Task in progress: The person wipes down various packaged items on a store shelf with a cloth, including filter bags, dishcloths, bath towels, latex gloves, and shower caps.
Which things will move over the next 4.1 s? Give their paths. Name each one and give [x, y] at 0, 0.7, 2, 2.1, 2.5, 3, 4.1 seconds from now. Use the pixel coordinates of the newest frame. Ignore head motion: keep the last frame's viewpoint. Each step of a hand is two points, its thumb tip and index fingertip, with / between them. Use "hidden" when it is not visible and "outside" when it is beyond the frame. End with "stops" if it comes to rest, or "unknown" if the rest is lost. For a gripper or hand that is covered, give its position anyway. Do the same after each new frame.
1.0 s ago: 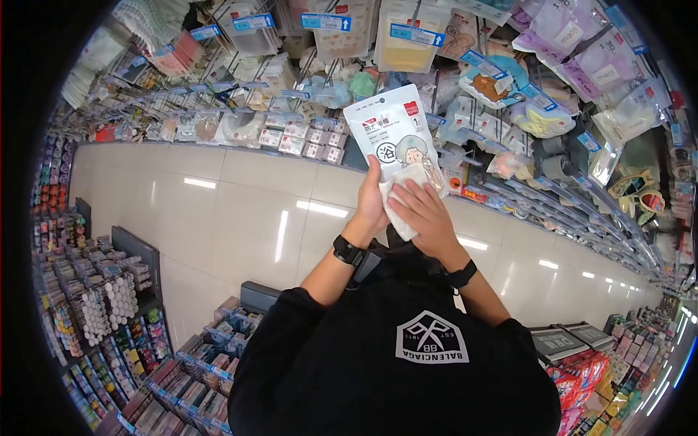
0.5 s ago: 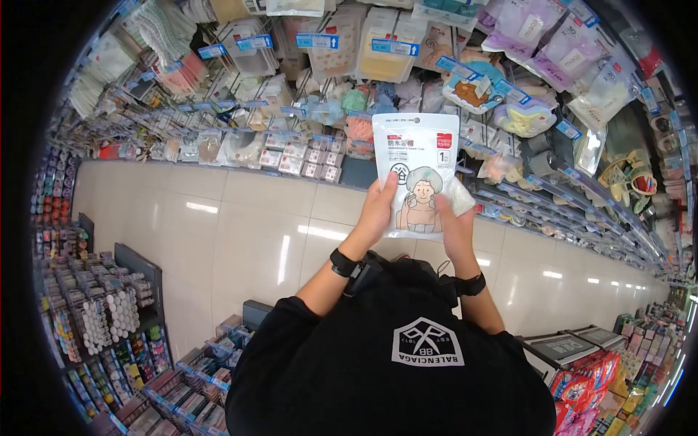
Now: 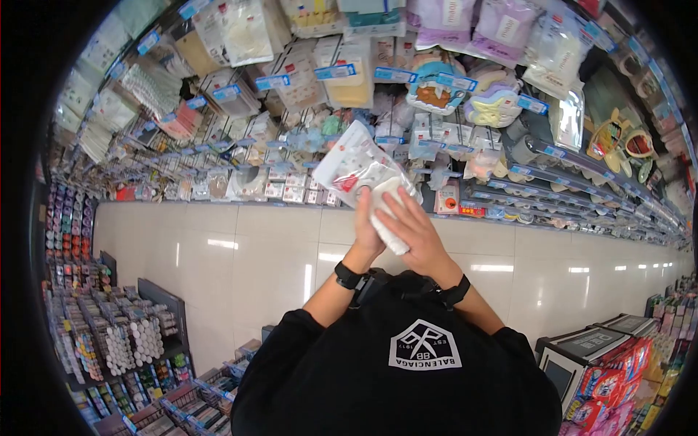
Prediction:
shower cap packet with cartoon print: [364, 174] [424, 205] [425, 204] [425, 207] [403, 213] [386, 151] [394, 113]
white folded cloth: [389, 220] [456, 229] [430, 233] [426, 239] [435, 241] [417, 178] hidden
left hand: [360, 188]/[388, 175] [406, 209]/[434, 191] [442, 249]/[438, 228] [442, 254]/[437, 227] [404, 237]/[397, 203] [395, 187]/[388, 147] [382, 79]/[375, 75]
right hand: [391, 237]/[378, 212] [456, 252]/[454, 226] [435, 252]/[429, 223] [433, 258]/[422, 236] [433, 250]/[427, 234] [397, 173]/[399, 169] [411, 101]/[412, 99]

